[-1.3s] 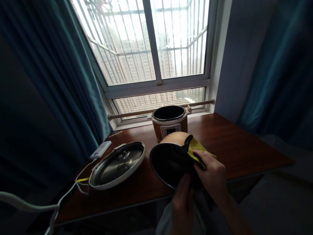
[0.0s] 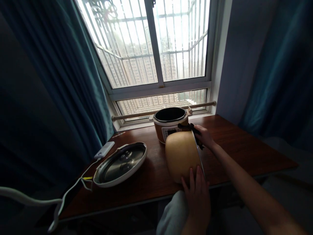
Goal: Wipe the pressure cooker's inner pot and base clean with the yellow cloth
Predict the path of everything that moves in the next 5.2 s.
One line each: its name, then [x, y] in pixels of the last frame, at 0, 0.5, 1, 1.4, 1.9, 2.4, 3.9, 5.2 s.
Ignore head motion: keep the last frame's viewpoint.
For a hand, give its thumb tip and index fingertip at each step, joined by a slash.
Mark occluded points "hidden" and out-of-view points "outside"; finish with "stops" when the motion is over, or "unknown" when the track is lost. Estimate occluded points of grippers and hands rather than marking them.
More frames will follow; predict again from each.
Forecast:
golden inner pot: [185, 157] [186, 155] [183, 151] stops
yellow cloth with black trim: [191, 131] [190, 127] [179, 140] [182, 142] [180, 150] [183, 158] [178, 193] [166, 207]
left hand: [202, 183]/[203, 171] [208, 176]/[205, 164] [177, 177]/[169, 164] [182, 160]/[182, 147] [181, 164]/[182, 149] [177, 173]/[184, 161] [160, 196]/[146, 174] unknown
right hand: [195, 133]/[190, 127] [193, 131]/[190, 125] [191, 144]/[184, 140] [190, 166]/[182, 156] [199, 169]/[195, 164] [201, 169]/[197, 165] [188, 180]/[183, 179] [178, 201]/[179, 196]

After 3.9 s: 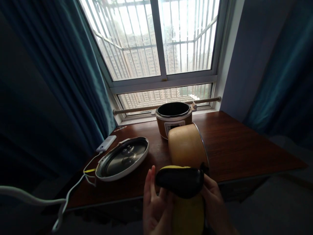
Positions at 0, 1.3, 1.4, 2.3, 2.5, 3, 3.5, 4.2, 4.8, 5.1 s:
golden inner pot: [188, 148] [188, 148] [188, 148] [188, 148] [189, 152] [187, 154] [189, 156] [186, 151] stops
yellow cloth with black trim: [183, 193] [171, 207] [173, 209] [183, 166] [180, 148] [184, 144] [184, 133] [185, 159] [185, 158] [187, 167]
right hand: [195, 180]/[188, 178] [183, 200]/[184, 196] [185, 197]/[185, 194] [190, 172]/[190, 166] [204, 154]/[205, 142] [205, 155]/[200, 147] [206, 158]/[202, 150] [209, 152]/[199, 144] [206, 171]/[200, 164] [205, 168]/[198, 162]

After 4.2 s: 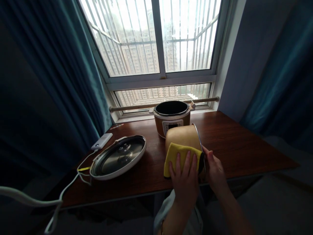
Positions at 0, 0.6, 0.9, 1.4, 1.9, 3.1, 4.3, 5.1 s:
golden inner pot: [184, 151] [184, 151] [183, 152] [180, 151] [180, 147] [178, 154] [178, 157] [176, 152]
yellow cloth with black trim: [183, 159] [183, 158] [184, 166] [167, 156] [180, 162] [176, 169] [160, 176] [157, 164]
left hand: [195, 170]/[196, 156] [195, 167]/[194, 154] [196, 177]/[197, 162] [167, 161]/[161, 148] [189, 173]/[191, 162] [187, 185]/[187, 169] [159, 181]/[155, 170] [154, 166]/[155, 159]
right hand: [207, 152]/[197, 144] [203, 171]/[197, 163] [203, 168]/[196, 161] [199, 157]/[192, 158] [197, 149]/[192, 150] [198, 161]/[191, 162] [198, 169]/[192, 163] [195, 150]/[188, 147]

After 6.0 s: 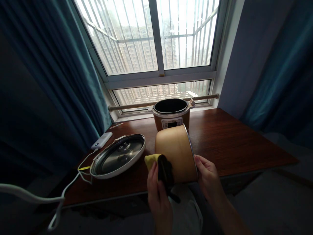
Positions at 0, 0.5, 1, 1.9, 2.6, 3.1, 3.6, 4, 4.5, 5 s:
golden inner pot: [176, 153] [174, 149] [173, 149] [172, 152] [170, 148] [171, 154] [170, 153] [168, 149] stops
yellow cloth with black trim: [160, 168] [170, 159] [154, 163] [158, 168] [154, 165] [155, 180] [155, 166] [163, 159] [154, 165] [153, 169]
left hand: [161, 179]/[158, 166] [178, 172]/[181, 159] [152, 166]/[152, 160] [166, 181]/[163, 167] [154, 172]/[151, 162] [151, 183]/[150, 176] [166, 178]/[165, 164] [173, 173]/[174, 160] [161, 176]/[157, 164] [160, 180]/[157, 168]
right hand: [195, 158]/[188, 157] [191, 150]/[186, 152] [192, 147]/[185, 146] [190, 159]/[186, 155] [185, 149]/[182, 145] [190, 171]/[186, 165] [188, 156]/[183, 154] [184, 149]/[180, 150] [182, 144]/[178, 144] [182, 148]/[179, 147]

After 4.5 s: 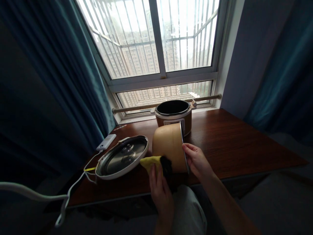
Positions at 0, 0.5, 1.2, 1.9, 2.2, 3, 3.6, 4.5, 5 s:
golden inner pot: [170, 148] [170, 149] [202, 152] [206, 158] [204, 158] [199, 157] stops
yellow cloth with black trim: [156, 165] [156, 169] [176, 161] [194, 157] [190, 157] [192, 159] [195, 161] [211, 153] [205, 138]
left hand: [164, 177]/[160, 164] [163, 181]/[160, 169] [178, 174]/[180, 162] [201, 168]/[207, 161] [196, 169]/[202, 162] [198, 175]/[204, 165] [174, 165]/[173, 155] [187, 166]/[187, 153] [186, 165]/[187, 153]
right hand: [184, 145]/[180, 145] [184, 148]/[181, 148] [227, 167]/[226, 166] [224, 179]/[219, 173] unknown

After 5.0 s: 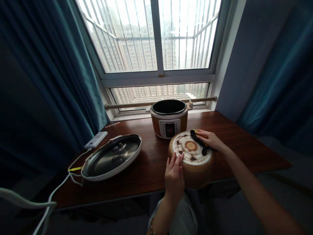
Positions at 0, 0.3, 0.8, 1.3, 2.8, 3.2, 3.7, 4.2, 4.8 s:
yellow cloth with black trim: [200, 140] [192, 148] [203, 144] [199, 161] [197, 165] [196, 165] [180, 154] [185, 136] [177, 135]
left hand: [180, 167]/[182, 155] [180, 167]/[181, 155] [180, 167]/[182, 155] [179, 167]/[182, 156] [181, 167]/[182, 153] [213, 173]/[209, 157] [177, 148]/[178, 142] [188, 132]/[185, 132] [178, 129]/[176, 137]
right hand: [198, 137]/[194, 132] [189, 156]/[181, 149] [199, 149]/[195, 142] [200, 170]/[193, 167] [197, 179]/[190, 178] [205, 136]/[204, 133] [204, 138]/[200, 136] [205, 138]/[201, 135] [202, 138]/[198, 137]

